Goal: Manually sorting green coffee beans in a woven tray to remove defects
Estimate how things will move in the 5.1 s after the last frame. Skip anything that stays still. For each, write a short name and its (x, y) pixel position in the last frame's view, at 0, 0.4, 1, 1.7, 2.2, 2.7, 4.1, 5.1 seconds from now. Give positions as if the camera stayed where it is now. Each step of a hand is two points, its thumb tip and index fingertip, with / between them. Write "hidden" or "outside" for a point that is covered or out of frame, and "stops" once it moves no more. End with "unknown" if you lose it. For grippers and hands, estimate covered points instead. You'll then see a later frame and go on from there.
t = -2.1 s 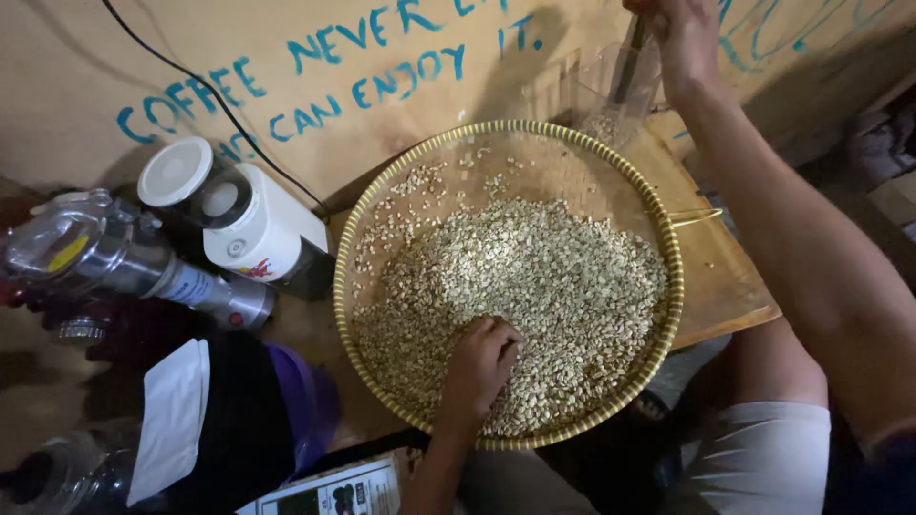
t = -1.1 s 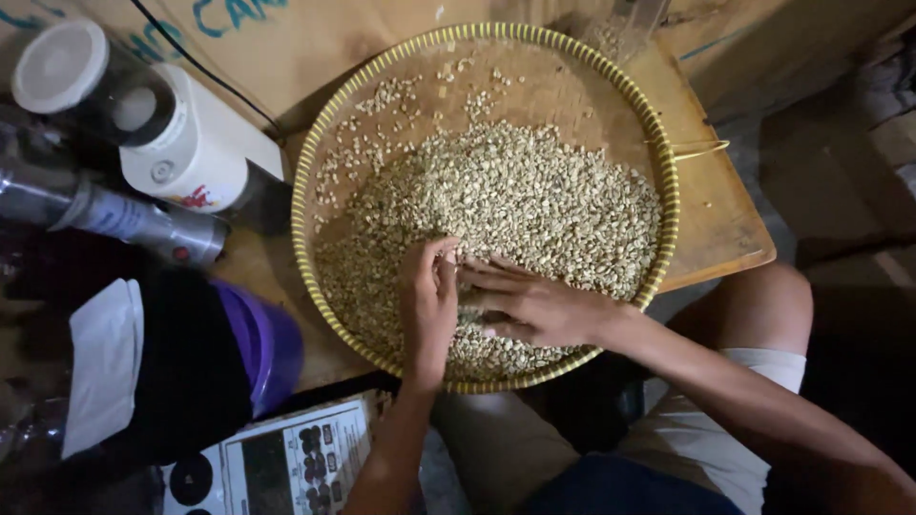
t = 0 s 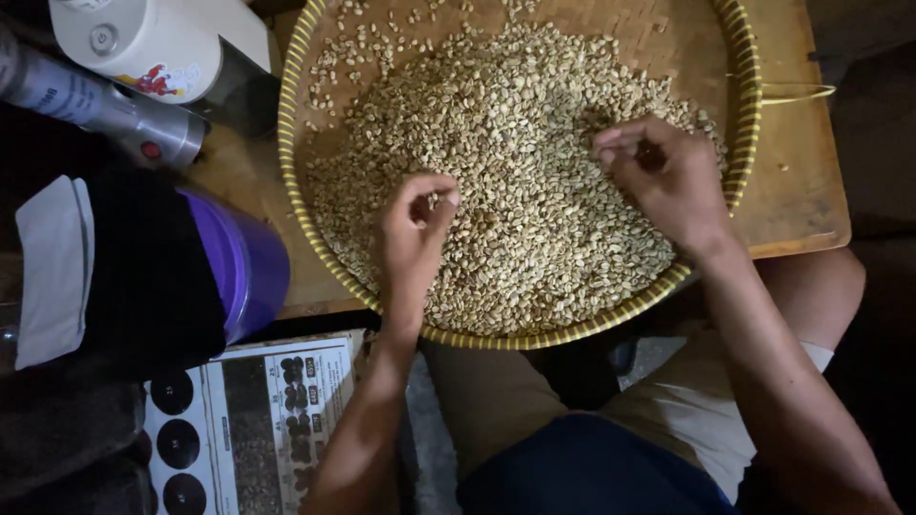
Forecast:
left hand: (452, 189)/(450, 180) (470, 214)/(475, 200) (465, 214)/(472, 201) (466, 199)/(455, 183) (462, 202)/(458, 192) (461, 199)/(469, 184) (470, 200)/(476, 187) (454, 199)/(458, 184)
right hand: (602, 163)/(595, 146) (531, 217)/(508, 189) (527, 224)/(501, 192) (537, 181)/(524, 181) (516, 186)/(481, 186) (588, 132)/(553, 135) (525, 274)/(534, 213) (551, 165)/(544, 146)

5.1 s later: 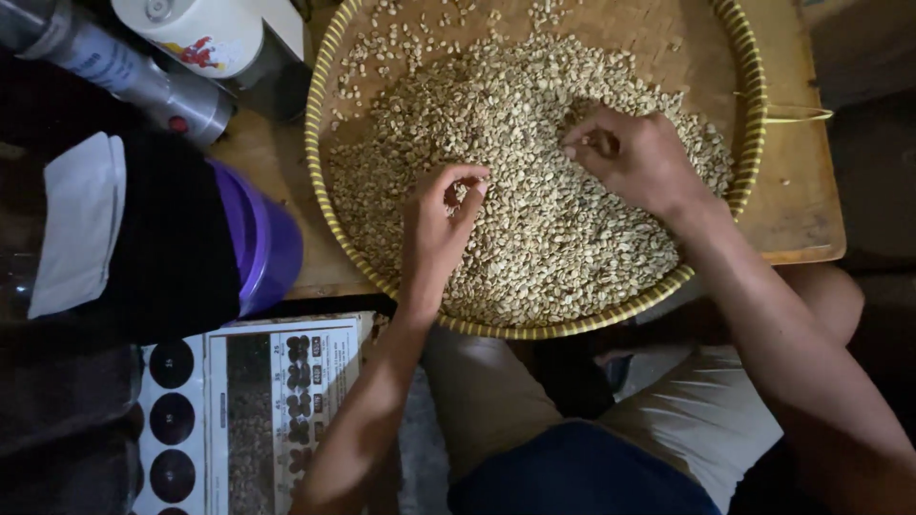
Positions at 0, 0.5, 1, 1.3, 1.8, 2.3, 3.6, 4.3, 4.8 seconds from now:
left hand: (479, 186)/(483, 172) (503, 202)/(508, 187) (502, 199)/(506, 185) (504, 202)/(509, 190) (524, 242)/(523, 236) (523, 238)/(514, 253) (515, 234)/(517, 227) (518, 207)/(520, 200) (522, 230)/(527, 222)
right hand: (574, 160)/(569, 142) (571, 201)/(559, 184) (562, 211)/(557, 189) (573, 199)/(566, 191) (614, 147)/(611, 175) (583, 162)/(577, 181) (559, 204)/(559, 183) (540, 214)/(536, 196) (597, 169)/(585, 192)

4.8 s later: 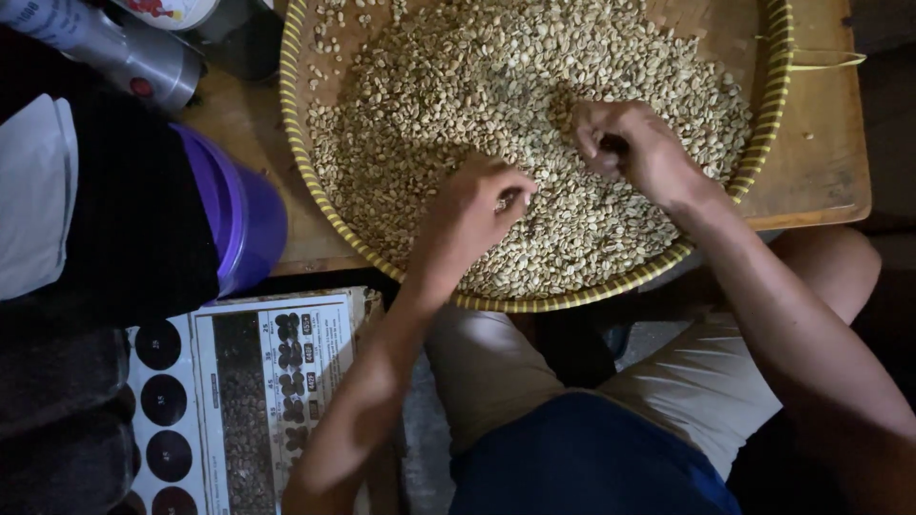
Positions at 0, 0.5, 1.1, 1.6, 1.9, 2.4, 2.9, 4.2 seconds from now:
green coffee bean: hidden hidden (540, 189) (526, 158) hidden hidden hidden hidden
left hand: (521, 198)/(526, 190) (536, 204)/(540, 194) (531, 183)/(533, 174) (512, 167)/(515, 152) (446, 131)/(479, 161) (422, 129)/(469, 106) (427, 130)/(477, 180) (463, 163)/(461, 143)
right hand: (603, 128)/(589, 154) (572, 129)/(582, 169) (570, 139)/(571, 167) (542, 160)/(539, 170) (604, 110)/(611, 142) (586, 103)/(584, 144) (528, 106)/(525, 112) (547, 126)/(526, 118)

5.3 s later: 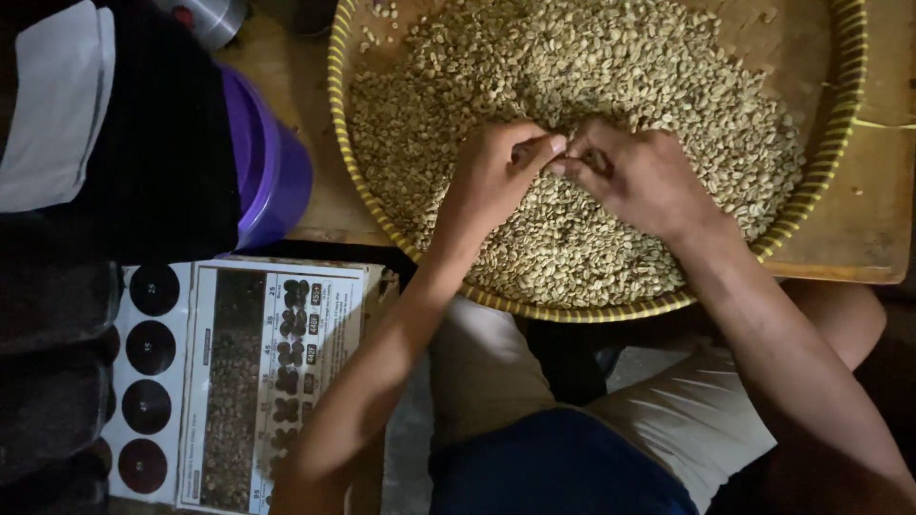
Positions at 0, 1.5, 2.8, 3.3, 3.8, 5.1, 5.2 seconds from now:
left hand: (556, 144)/(555, 160) (448, 94)/(487, 110) (552, 155)/(547, 145) (595, 190)/(597, 237) (552, 123)/(580, 119) (586, 202)/(587, 192) (586, 202)/(584, 195)
right hand: (568, 172)/(576, 164) (578, 164)/(590, 151) (588, 151)/(584, 158) (696, 87)/(685, 112) (769, 46)/(742, 43) (636, 170)/(636, 149) (634, 167)/(636, 148)

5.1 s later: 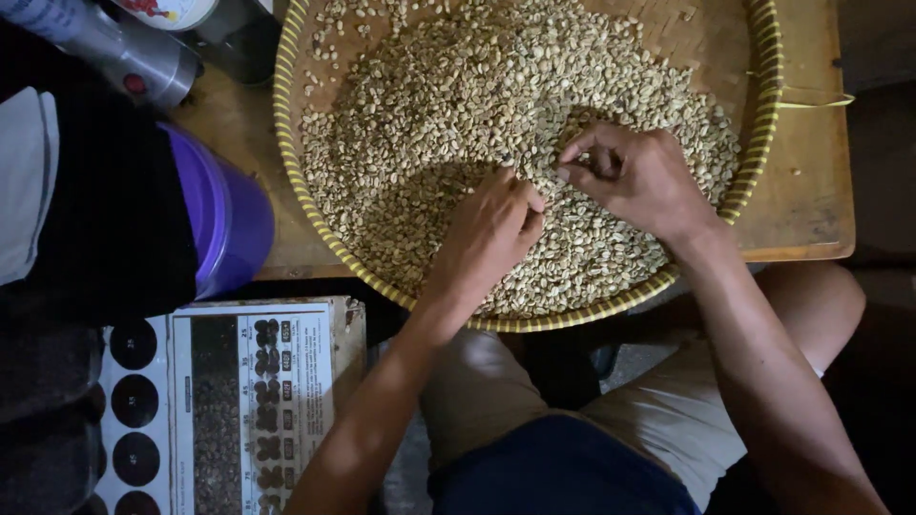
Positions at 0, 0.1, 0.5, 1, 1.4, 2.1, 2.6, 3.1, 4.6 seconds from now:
dark coffee bean: (507, 160) (507, 160) (544, 185) hidden hidden hidden hidden hidden hidden
green coffee bean: hidden hidden hidden hidden hidden (569, 240) (574, 233) (548, 189) hidden
left hand: (533, 217)/(532, 208) (533, 217)/(530, 210) (537, 195)/(531, 188) (563, 213)/(582, 249) (554, 154)/(576, 139) (558, 245)/(565, 232) (564, 236)/(564, 231) (541, 195)/(549, 194) (492, 183)/(491, 168)
right hand: (569, 183)/(566, 164) (567, 181)/(566, 163) (553, 205)/(551, 178) (593, 132)/(605, 129) (638, 99)/(653, 108) (644, 100)/(658, 158) (621, 113)/(629, 164) (547, 200)/(561, 203) (580, 180)/(578, 169)

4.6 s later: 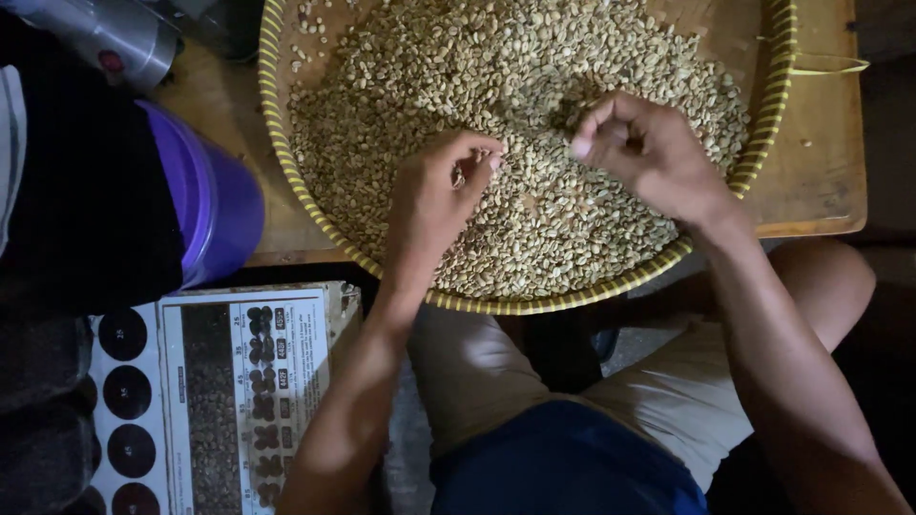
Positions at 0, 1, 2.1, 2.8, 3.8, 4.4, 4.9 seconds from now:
left hand: (491, 160)/(490, 143) (465, 152)/(470, 162) (463, 151)/(469, 165) (431, 169)/(451, 224) (430, 181)/(452, 202) (440, 178)/(453, 171) (477, 199)/(477, 189)
right hand: (584, 155)/(581, 143) (530, 202)/(521, 181) (516, 245)/(534, 223) (541, 173)/(563, 177) (509, 160)/(520, 157) (532, 177)/(538, 159) (550, 228)/(545, 220)

